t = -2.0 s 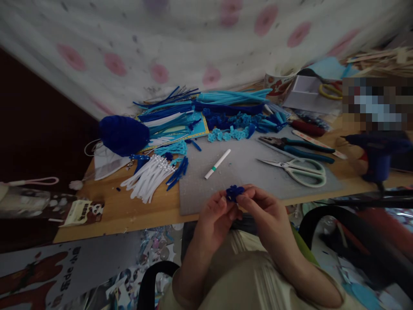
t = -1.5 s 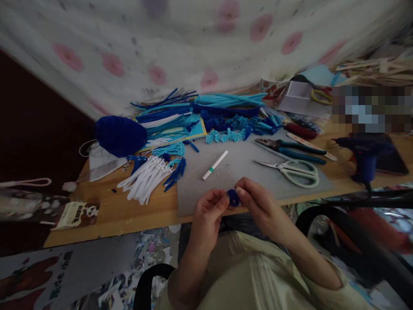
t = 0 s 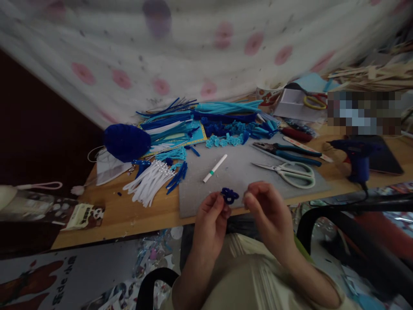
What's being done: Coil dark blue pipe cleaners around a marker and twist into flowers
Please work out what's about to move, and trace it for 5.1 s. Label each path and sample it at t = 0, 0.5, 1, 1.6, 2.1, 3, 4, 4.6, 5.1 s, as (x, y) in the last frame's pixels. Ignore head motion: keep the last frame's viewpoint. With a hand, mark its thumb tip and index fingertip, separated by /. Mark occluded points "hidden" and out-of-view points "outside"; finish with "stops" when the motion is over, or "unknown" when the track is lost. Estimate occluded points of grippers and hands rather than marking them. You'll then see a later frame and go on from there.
dark blue pipe cleaner flower: (229, 195) (227, 196) (232, 195) (222, 192) (223, 192) (218, 196) (226, 200) (233, 192) (227, 193)
left hand: (225, 197)/(224, 196) (223, 198)/(221, 198) (233, 193)/(234, 192) (222, 195)/(226, 187) (222, 195)/(224, 189) (217, 203)/(217, 192) (226, 190)/(228, 199) (230, 197)/(238, 191) (222, 191)/(226, 191)
right hand: (242, 195)/(244, 200) (238, 202)/(238, 201) (236, 198)/(238, 200) (226, 196)/(227, 198) (229, 195)/(230, 196) (229, 197)/(226, 197) (237, 200)/(228, 204) (239, 191)/(236, 196) (238, 192)/(231, 194)

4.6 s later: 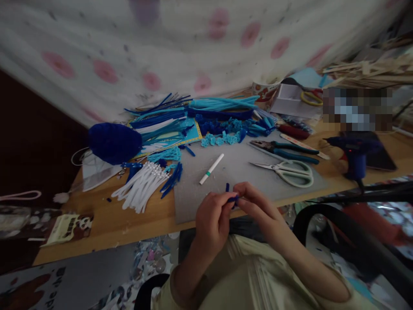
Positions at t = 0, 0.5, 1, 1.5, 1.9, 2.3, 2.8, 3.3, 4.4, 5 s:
dark blue pipe cleaner flower: (233, 199) (227, 200) (233, 202) (235, 211) (236, 207) (236, 208) (231, 192) (233, 195) (234, 188) (233, 197)
left hand: (231, 204)/(239, 197) (221, 197)/(226, 197) (227, 190)/(229, 191) (234, 196)/(233, 204) (242, 206)/(237, 204) (242, 213)/(238, 194) (229, 194)/(231, 191) (229, 190)/(228, 193) (235, 196)/(232, 187) (229, 194)/(230, 195)
right hand: (240, 197)/(237, 203) (239, 199)/(231, 202) (245, 199)/(239, 202) (248, 209)/(234, 208) (247, 208)/(240, 210) (251, 204)/(243, 211) (236, 185)/(238, 197) (239, 192)/(239, 202) (237, 194)/(236, 196) (236, 195)/(235, 200)

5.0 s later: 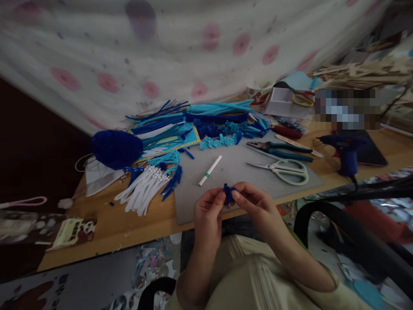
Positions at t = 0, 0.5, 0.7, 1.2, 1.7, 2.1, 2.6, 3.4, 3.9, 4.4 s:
dark blue pipe cleaner flower: (228, 194) (226, 193) (224, 194) (228, 194) (227, 198) (234, 186) (240, 184) (235, 188) (233, 191) (235, 194)
left hand: (225, 191)/(227, 192) (223, 195)/(228, 186) (227, 198)/(229, 187) (225, 190)/(227, 191) (226, 193)/(229, 196) (238, 195)/(229, 182) (234, 183)/(233, 185) (231, 181)/(236, 191) (228, 180)/(231, 191) (233, 184)/(232, 194)
right hand: (231, 191)/(231, 197) (231, 186)/(234, 204) (230, 188)/(233, 204) (239, 184)/(232, 190) (235, 192)/(229, 199) (239, 183)/(230, 191) (243, 179)/(235, 183) (238, 182)/(238, 189) (235, 184)/(235, 190) (235, 187)/(237, 193)

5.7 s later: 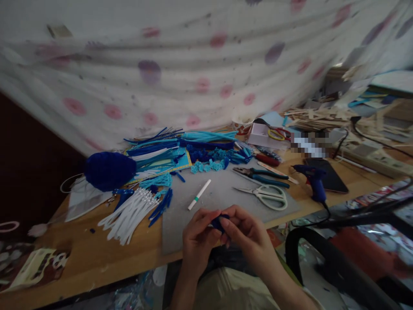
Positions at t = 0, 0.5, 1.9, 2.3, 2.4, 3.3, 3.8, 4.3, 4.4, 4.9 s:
dark blue pipe cleaner flower: (219, 223) (220, 219) (216, 213) (216, 214) (215, 214) (219, 221) (217, 218) (222, 219) stops
left hand: (220, 231)/(220, 213) (222, 226)/(221, 211) (214, 220)/(214, 217) (214, 220)/(217, 221) (213, 220)/(215, 220) (216, 218)/(213, 215) (213, 215)/(210, 208) (223, 218)/(218, 208) stops
right hand: (220, 219)/(220, 222) (221, 213)/(220, 219) (215, 216)/(219, 213) (216, 217)/(219, 214) (216, 215)/(218, 213) (223, 216)/(219, 216) (227, 215)/(219, 214) (231, 221)/(221, 216) (232, 220)/(222, 217) (230, 221)/(224, 222)

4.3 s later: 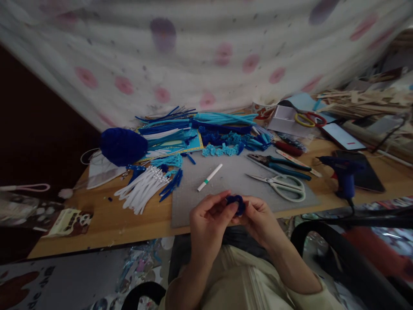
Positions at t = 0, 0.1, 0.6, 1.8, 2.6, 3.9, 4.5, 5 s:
dark blue pipe cleaner flower: (236, 204) (237, 204) (238, 206) (248, 198) (247, 191) (236, 190) (233, 192) hidden
left hand: (237, 203)/(232, 192) (237, 203)/(232, 192) (238, 203)/(234, 194) (244, 195)/(239, 205) (226, 191)/(226, 196) (237, 188)/(236, 189) (234, 191)/(226, 192) (210, 131)/(204, 134)
right hand: (247, 207)/(235, 200) (248, 206)/(236, 202) (245, 206)/(237, 207) (248, 197)/(239, 196) (246, 192)/(238, 189) (239, 183)/(239, 191) (238, 179)/(238, 188) (241, 182)/(238, 186)

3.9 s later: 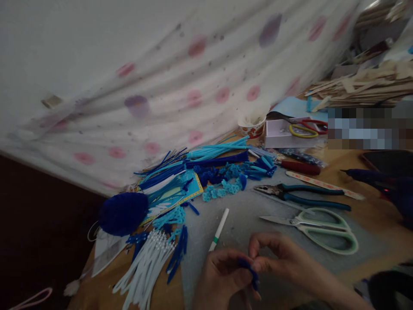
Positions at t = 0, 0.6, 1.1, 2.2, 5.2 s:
left hand: (248, 271)/(249, 263) (248, 269)/(241, 261) (201, 178)/(198, 179) (204, 173)/(203, 173) (217, 256)/(220, 238)
right hand: (248, 262)/(255, 264) (248, 244)/(253, 255) (255, 243)/(252, 250) (253, 244)/(249, 249) (248, 253)/(250, 255)

